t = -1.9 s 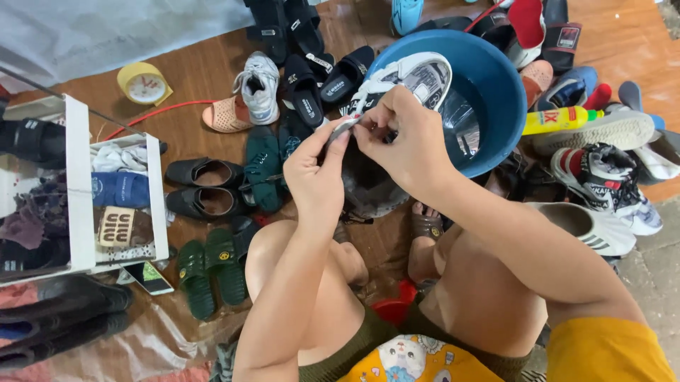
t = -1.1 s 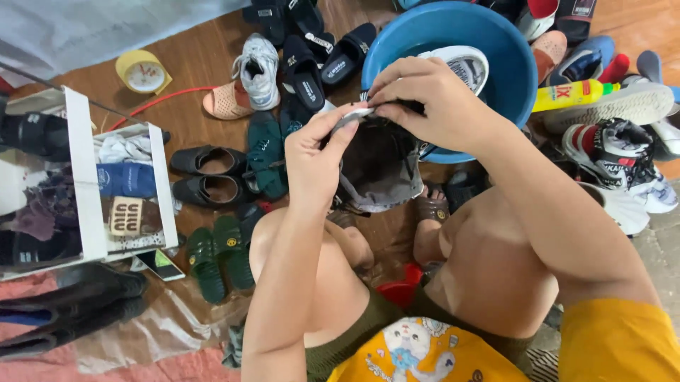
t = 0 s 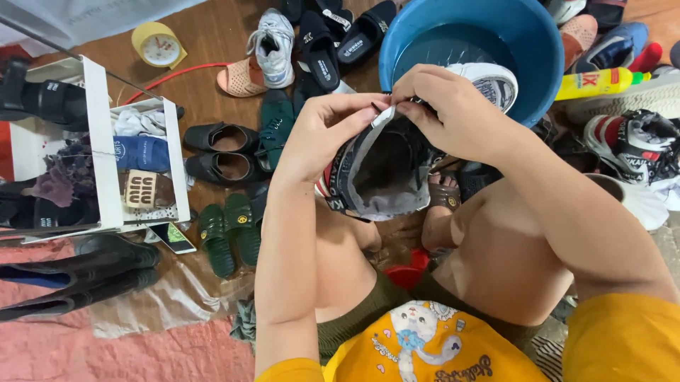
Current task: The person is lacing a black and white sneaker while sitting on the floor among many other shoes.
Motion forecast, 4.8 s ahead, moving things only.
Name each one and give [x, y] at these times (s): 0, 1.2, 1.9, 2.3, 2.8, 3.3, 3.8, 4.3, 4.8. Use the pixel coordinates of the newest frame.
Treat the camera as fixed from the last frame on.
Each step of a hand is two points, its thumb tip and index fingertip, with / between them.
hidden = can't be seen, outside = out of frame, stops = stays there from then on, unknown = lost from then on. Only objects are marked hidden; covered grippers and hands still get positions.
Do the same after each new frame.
black and white high-top sneaker: [414, 138] [418, 138] [424, 133] [421, 131] [425, 126] [422, 75] [400, 73] [399, 42] [360, 63]
black shoelace: [389, 103] [280, 89] [281, 91] [333, 102] [365, 98] [407, 94] [379, 92] [386, 95] [409, 100]
left hand: [370, 115]/[384, 104] [164, 90]/[177, 86] [167, 88]/[176, 87] [273, 75]/[254, 59] [393, 110]/[389, 101] [341, 82]/[345, 87] [314, 88]/[316, 85] [301, 74]/[310, 81] [286, 89]/[294, 89]
right hand: [405, 107]/[397, 100] [410, 99]/[407, 105] [419, 96]/[418, 97] [420, 87]/[413, 89] [415, 91]/[410, 92] [423, 114]/[443, 117] [404, 163]/[404, 130] [414, 141]/[408, 135] [440, 80]/[429, 78]

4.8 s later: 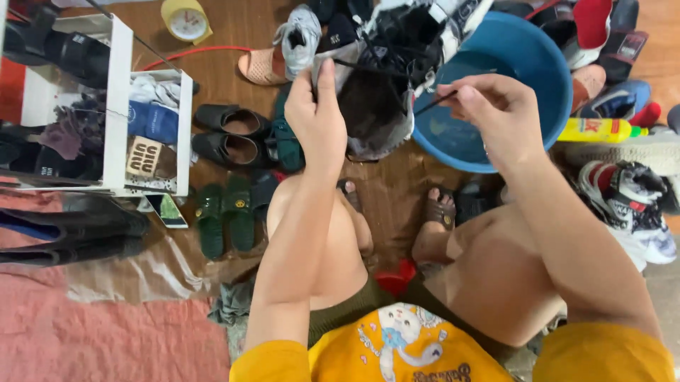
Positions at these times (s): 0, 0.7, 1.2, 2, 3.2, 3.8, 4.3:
black and white high-top sneaker: [398, 58] [416, 38] [433, 48] [490, 112] [498, 104] [499, 107] [486, 109]
black shoelace: [433, 104] [465, 95] [487, 123] [430, 120] [427, 109] [430, 108] [434, 108]
left hand: [327, 68]/[330, 72] [330, 59]/[335, 64] [340, 67]/[351, 68] [390, 107]/[410, 107] [417, 111]/[432, 101] [415, 111]/[428, 97] [411, 107]/[420, 97]
right hand: [467, 89]/[456, 87] [516, 76]/[535, 71] [580, 49]/[547, 43] [429, 116]/[432, 113] [427, 120]/[436, 125] [445, 114]/[445, 116] [443, 111]/[444, 106]

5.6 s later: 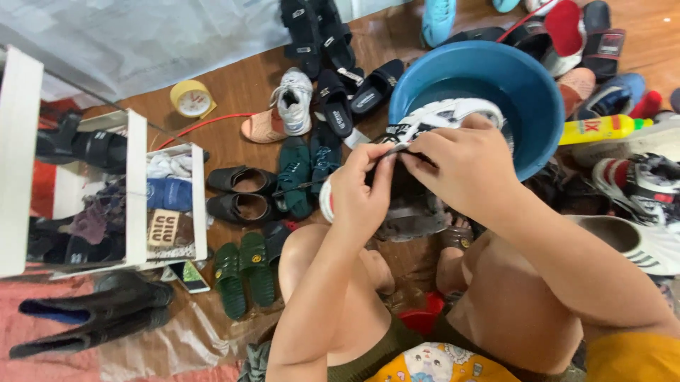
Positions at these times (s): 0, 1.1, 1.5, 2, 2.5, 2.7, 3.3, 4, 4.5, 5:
black and white high-top sneaker: [420, 159] [449, 206] [451, 204] [431, 198] [442, 226] [443, 217] [427, 214] [435, 199] [444, 201] [433, 202]
black shoelace: [398, 151] [428, 145] [467, 123] [477, 123] [414, 151] [405, 185] [405, 177] [446, 133] [470, 129] [461, 124]
left hand: [391, 155]/[394, 147] [396, 180]/[406, 176] [390, 196]/[402, 187] [375, 206]/[389, 203] [373, 212]/[389, 208] [370, 203]/[382, 200] [376, 185]/[388, 191] [381, 186]/[388, 181] [385, 186]/[396, 178] [368, 182]/[376, 174]
right hand: [411, 153]/[415, 150] [448, 118]/[449, 126] [539, 61]/[544, 61] [592, 32]/[577, 25] [445, 103]/[443, 106] [442, 127]/[448, 113] [422, 165]/[412, 167] [496, 80]/[501, 72] [556, 51]/[572, 15] [549, 55]/[523, 54]

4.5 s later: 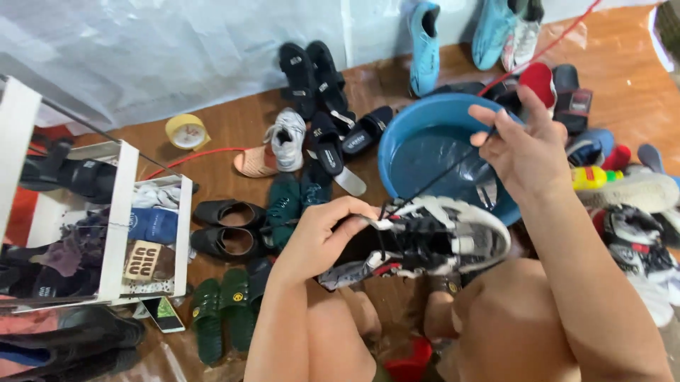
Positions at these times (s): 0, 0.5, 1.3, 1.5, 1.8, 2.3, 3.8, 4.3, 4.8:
black and white high-top sneaker: [416, 240] [406, 240] [379, 245] [378, 251] [370, 246] [390, 222] [396, 255] [388, 254] [376, 240]
black shoelace: [441, 176] [434, 172] [396, 208] [385, 217] [388, 235] [405, 206] [394, 218] [389, 222] [387, 215]
left hand: [363, 225]/[372, 217] [346, 220]/[354, 213] [351, 215]/[362, 212] [354, 216]/[366, 215] [363, 218]/[374, 215] [381, 214]/[372, 203] [352, 213]/[368, 215] [360, 214]/[373, 218] [363, 205]/[373, 202]
right hand: [507, 115]/[519, 88] [505, 118]/[484, 115] [405, 214]/[390, 205] [381, 233]/[373, 203] [381, 227]/[380, 215] [401, 191]/[407, 190] [411, 202]/[392, 197] [399, 213]/[388, 214] [389, 217]/[377, 211]

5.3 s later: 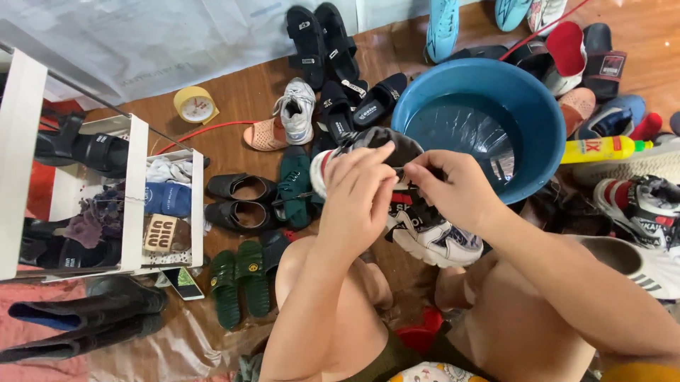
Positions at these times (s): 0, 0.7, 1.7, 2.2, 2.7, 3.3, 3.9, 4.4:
black and white high-top sneaker: [406, 204] [406, 199] [433, 174] [430, 172] [428, 193] [417, 192] [404, 198] [395, 200]
black shoelace: [399, 170] [401, 174] [344, 172] [392, 162] [427, 202] [414, 192] [434, 162] [440, 158]
left hand: [397, 174]/[392, 176] [409, 184]/[394, 197] [233, 182]/[248, 198] [333, 153]/[311, 156] [423, 169]/[403, 133] [397, 150]/[380, 135] [396, 153]/[373, 133] [383, 168]/[374, 144]
right hand: [416, 166]/[409, 180] [409, 167]/[402, 188] [453, 146]/[455, 148] [446, 142]/[451, 151] [424, 153]/[422, 155] [418, 168]/[429, 164] [450, 150]/[438, 167] [458, 144]/[464, 170]

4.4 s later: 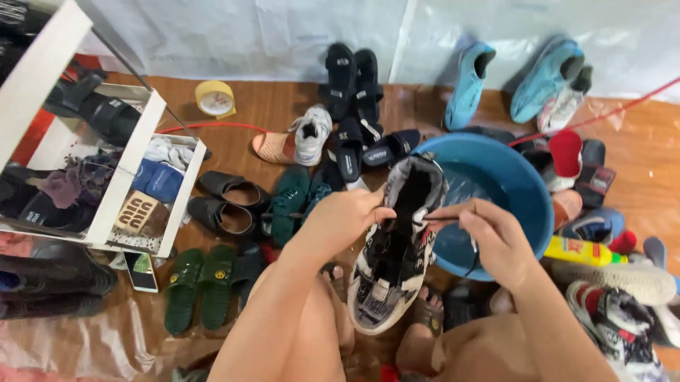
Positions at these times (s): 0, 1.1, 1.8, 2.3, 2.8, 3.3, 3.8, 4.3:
black and white high-top sneaker: [395, 246] [404, 261] [394, 248] [406, 239] [401, 275] [405, 255] [399, 267] [399, 267]
black shoelace: [446, 220] [414, 237] [407, 180] [404, 215] [389, 232] [406, 233] [400, 238] [401, 241]
left hand: [393, 213]/[388, 189] [410, 223]/[411, 234] [402, 211]/[407, 237] [394, 216]/[384, 237] [394, 242]/[385, 242] [400, 224]/[395, 244] [404, 225]/[397, 246] [408, 224]/[403, 250]
right hand: [466, 212]/[465, 236] [407, 212]/[416, 217] [408, 232]/[419, 232] [417, 232]/[419, 232] [409, 243]/[412, 243] [416, 239]/[414, 234] [402, 243]/[408, 218] [406, 252]/[399, 247]

